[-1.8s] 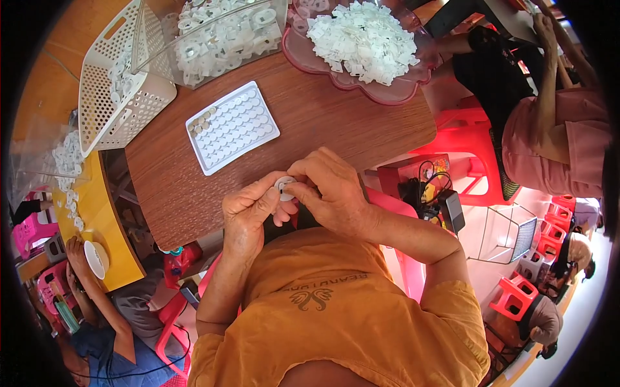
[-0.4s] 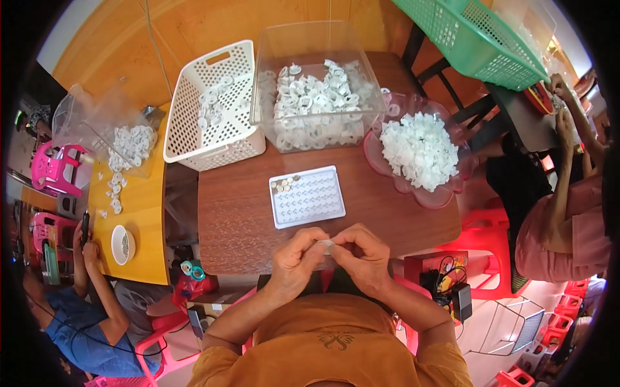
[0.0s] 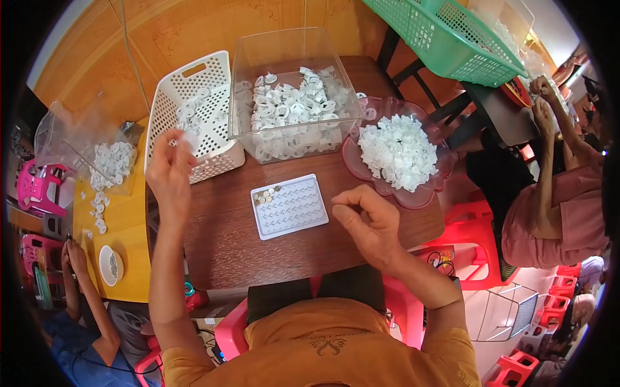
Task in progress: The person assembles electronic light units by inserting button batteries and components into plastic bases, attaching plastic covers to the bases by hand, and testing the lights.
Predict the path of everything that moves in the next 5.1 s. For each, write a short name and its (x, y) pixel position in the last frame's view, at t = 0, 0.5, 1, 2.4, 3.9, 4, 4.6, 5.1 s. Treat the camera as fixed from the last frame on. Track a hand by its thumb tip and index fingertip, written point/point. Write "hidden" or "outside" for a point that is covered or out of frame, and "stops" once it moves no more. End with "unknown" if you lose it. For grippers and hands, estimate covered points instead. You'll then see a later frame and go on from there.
white round plastic light base: hidden hidden hidden (299, 242) (280, 238) (280, 238) (287, 249) (293, 239)
left hand: (184, 144)/(181, 134) (256, 223)/(252, 211) (271, 237)/(269, 227) (293, 244)/(292, 230) (272, 237)/(272, 227) (272, 237)/(273, 228) (277, 247)/(282, 239) (289, 244)/(287, 235)
right hand: (338, 210)/(338, 204) (302, 105)/(301, 103) (282, 116)/(283, 117) (295, 230)/(295, 223) (293, 235)/(295, 232) (293, 237)/(295, 233) (302, 245)/(302, 242) (303, 238)/(309, 231)

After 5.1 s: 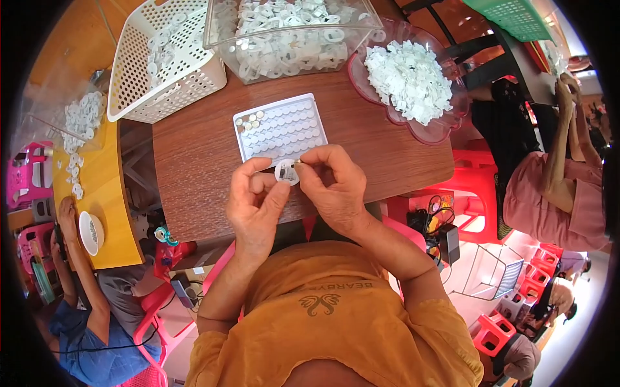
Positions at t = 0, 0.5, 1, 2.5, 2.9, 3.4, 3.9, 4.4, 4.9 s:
white round plastic light base: (287, 172) (287, 179) (284, 191) (288, 208) (291, 208) (285, 201) (284, 191) (282, 168) (278, 166)
small metallic light component: (297, 162) (298, 171) (297, 186) (292, 207) (292, 208) (288, 203) (285, 194) (286, 181) (287, 167)
left hand: (281, 178)/(279, 167) (290, 199)/(291, 182) (292, 210)/(289, 197) (291, 224)/(296, 212) (297, 224)/(286, 200) (295, 218)/(268, 182) (290, 206)/(274, 179) (283, 178)/(280, 158) (282, 183)/(274, 167)
right hand: (299, 170)/(307, 162) (302, 178)/(309, 170) (303, 191)/(308, 184) (299, 206)/(301, 197) (299, 205)/(300, 195) (303, 202)/(298, 190) (298, 198)/(296, 187) (293, 166)/(294, 164) (293, 168)/(299, 162)

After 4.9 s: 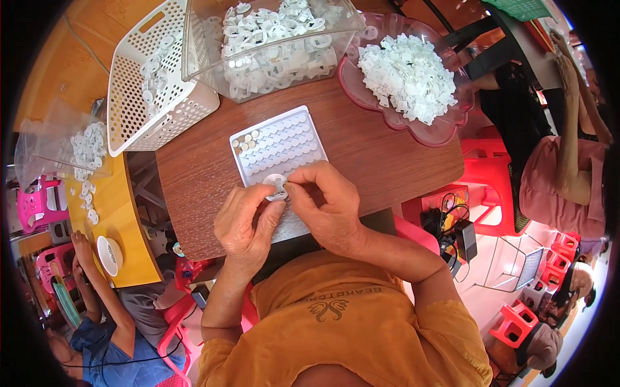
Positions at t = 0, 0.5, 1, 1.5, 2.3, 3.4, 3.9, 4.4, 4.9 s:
white round plastic light base: (275, 187) (280, 185) (284, 195) (282, 219) (286, 226) (276, 212) (259, 202) (259, 200) (256, 196)
small metallic light component: (285, 187) (287, 195) (292, 203) (288, 222) (288, 225) (278, 212) (261, 203) (262, 200) (259, 196)
left hand: (282, 202)/(271, 189) (284, 207)/(279, 194) (290, 218)/(283, 203) (288, 235)/(286, 224) (290, 241)/(292, 229) (273, 219)/(276, 196) (254, 211)/(258, 191) (256, 206)/(258, 187) (253, 203)/(255, 184)
right hand: (292, 186)/(296, 181) (296, 195)/(299, 189) (298, 203)/(302, 199) (301, 221)/(300, 217) (294, 226)/(297, 209) (287, 199)/(283, 193) (273, 137)/(262, 134) (275, 140)/(270, 141) (272, 139)/(267, 139)

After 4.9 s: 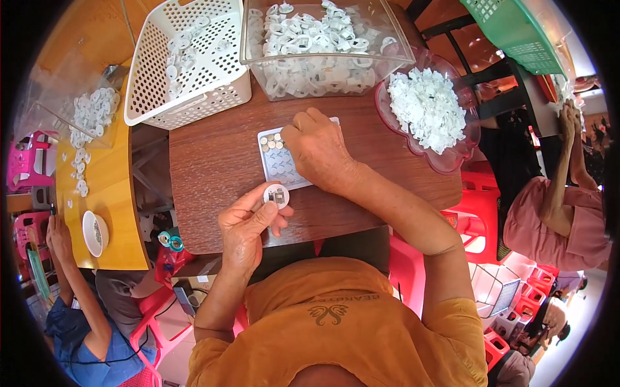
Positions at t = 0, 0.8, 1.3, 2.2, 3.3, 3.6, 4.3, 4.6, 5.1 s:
white round plastic light base: (276, 196) (297, 201) (307, 211) (305, 213) (308, 215) (306, 212) (306, 210) (306, 212) (304, 207)
silver button battery: hidden (302, 202) (313, 212) hidden hidden hidden hidden hidden hidden
left hand: (274, 202)/(276, 184) (298, 211)/(293, 185) (306, 222)/(303, 197) (309, 224)/(306, 201) (312, 224)/(307, 203) (309, 222)/(308, 201) (306, 219)/(307, 198) (305, 222)/(307, 200) (301, 214)/(305, 194)
right hand: (298, 143)/(294, 142) (314, 217)/(315, 197) (319, 216)/(324, 208) (319, 227)/(321, 212) (313, 213)/(317, 210) (310, 212)/(315, 209) (312, 213)/(314, 205) (313, 212)/(314, 205) (313, 207)/(312, 202)

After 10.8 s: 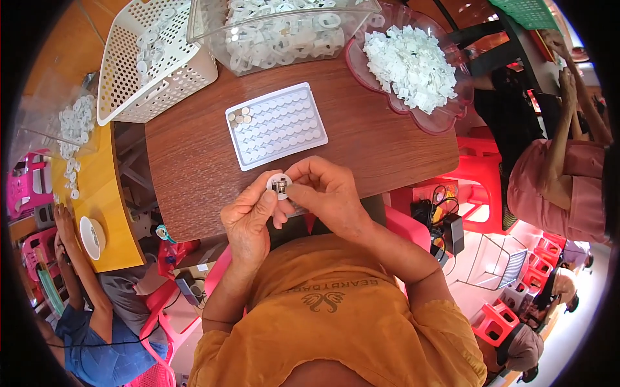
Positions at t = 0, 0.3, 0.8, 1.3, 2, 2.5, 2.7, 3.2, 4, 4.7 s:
white round plastic light base: (279, 186) (282, 188) (284, 188) (282, 191) (283, 196) (291, 192) stops
left hand: (272, 191)/(276, 171) (274, 191)/(281, 171) (275, 197)/(281, 171) (273, 195)/(276, 175) (276, 190)/(279, 178) (286, 187)/(289, 178) stops
right hand: (289, 186)/(288, 183) (289, 184)/(294, 185) (294, 187)/(298, 186) (293, 194)/(295, 189) (296, 193)/(297, 194) (389, 123)/(389, 113) (394, 91)/(386, 81) (393, 90)/(386, 89) (406, 94)/(401, 85) (416, 102)/(407, 94)

